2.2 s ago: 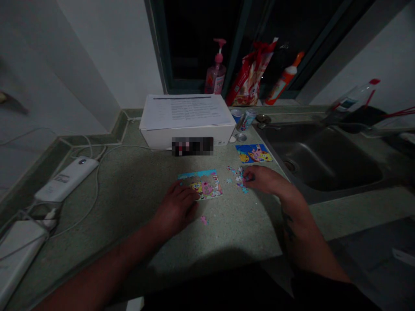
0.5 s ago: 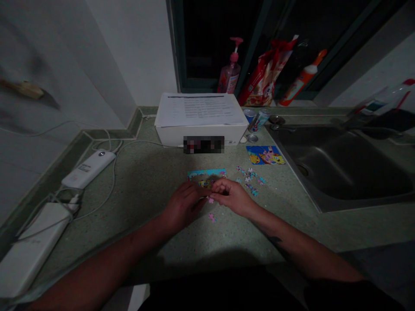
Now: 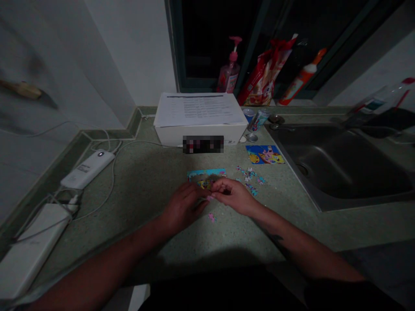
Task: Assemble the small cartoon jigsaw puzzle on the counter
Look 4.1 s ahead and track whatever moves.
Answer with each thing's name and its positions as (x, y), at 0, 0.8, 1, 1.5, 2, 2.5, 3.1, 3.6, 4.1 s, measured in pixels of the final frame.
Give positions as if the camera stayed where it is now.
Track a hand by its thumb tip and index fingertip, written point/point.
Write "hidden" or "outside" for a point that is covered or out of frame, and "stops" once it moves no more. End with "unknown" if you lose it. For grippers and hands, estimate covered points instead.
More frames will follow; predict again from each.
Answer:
pink puzzle piece: (210, 199) (209, 195) (209, 195) (208, 193) (209, 193) (216, 184) (215, 186) stops
right hand: (210, 196)/(213, 193) (210, 196)/(210, 197) (211, 196)/(208, 196) (211, 196)/(206, 191) (212, 196)/(208, 191) (221, 186)/(218, 182) (219, 189)/(215, 185) stops

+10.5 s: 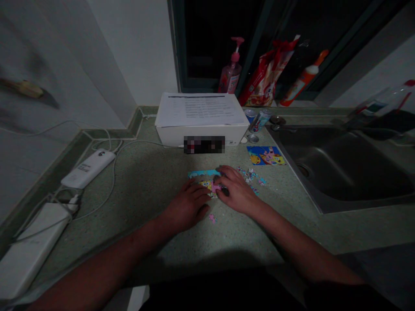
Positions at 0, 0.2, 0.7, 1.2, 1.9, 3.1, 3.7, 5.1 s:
pink puzzle piece: (212, 218) (212, 218) (212, 218) (212, 218) (212, 218) (212, 218) (213, 218) (211, 196)
left hand: (207, 206)/(211, 201) (208, 206)/(211, 202) (207, 206)/(211, 202) (207, 206)/(212, 199) (208, 208)/(213, 199) (207, 206)/(212, 200) (215, 220)/(212, 219) (210, 199)/(206, 197)
right hand: (219, 189)/(215, 185) (219, 189)/(214, 186) (219, 190)/(214, 187) (219, 190)/(216, 188) (219, 190)/(215, 187) (221, 188)/(216, 188) (235, 173)/(230, 171) (214, 198)/(210, 195)

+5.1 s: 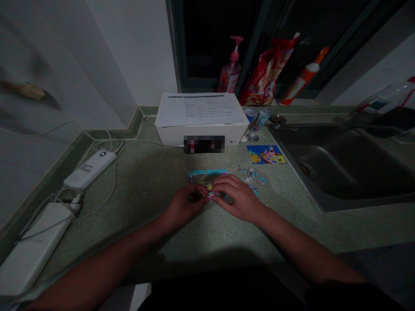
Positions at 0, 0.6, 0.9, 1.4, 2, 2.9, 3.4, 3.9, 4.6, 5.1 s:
pink puzzle piece: (211, 195) (212, 193) (224, 181) (220, 183) stops
right hand: (214, 196)/(209, 194) (214, 196)/(209, 189) (226, 183)/(221, 178) (223, 184)/(218, 179) (222, 184)/(217, 179) (223, 183)/(219, 179) (223, 183)/(220, 180) (221, 183)/(217, 180) (237, 172)/(231, 172) (231, 178)/(226, 180)

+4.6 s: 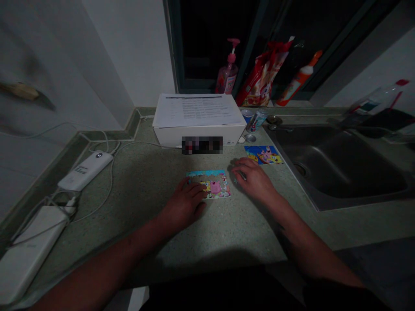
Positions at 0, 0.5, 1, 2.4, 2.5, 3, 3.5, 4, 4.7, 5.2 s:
multicolored puzzle piece: hidden hidden hidden (223, 183) (219, 185) (209, 197) (206, 195) (198, 189) (193, 185) hidden
left hand: (203, 203)/(209, 197) (203, 203)/(208, 198) (202, 202)/(208, 196) (191, 190)/(195, 186) (193, 191)/(196, 190) (205, 198)/(205, 197) (202, 198)/(206, 198) (197, 189)/(199, 190) (191, 180)/(193, 182) (188, 180)/(191, 178)
right hand: (235, 173)/(229, 173) (229, 178)/(225, 180) (252, 167)/(247, 167) (226, 185)/(221, 183) (221, 187)/(219, 185) (207, 196)/(212, 194) (209, 197)/(213, 200) (210, 194)/(210, 195) stops

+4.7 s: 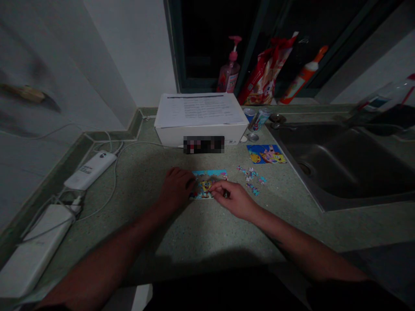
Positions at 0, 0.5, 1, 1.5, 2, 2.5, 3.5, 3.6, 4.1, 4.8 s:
white patterned puzzle piece: hidden hidden hidden hidden hidden hidden (252, 169) (253, 170) (230, 180) (211, 192)
left hand: (192, 179)/(195, 181) (190, 179)/(193, 178) (190, 183)/(196, 179) (190, 183)/(194, 181) (187, 180)/(191, 174) (187, 179)/(190, 175) (187, 180)/(191, 175) (187, 180)/(191, 176) (193, 184)/(197, 182) (204, 197)/(210, 190)
right hand: (213, 193)/(210, 193) (213, 194)/(210, 193) (214, 194)/(210, 193) (214, 194)/(210, 194) (218, 189)/(215, 190) (259, 164)/(255, 163) (254, 171)/(252, 170) (255, 171)/(253, 171) (229, 177)/(230, 178) (213, 190)/(214, 189)

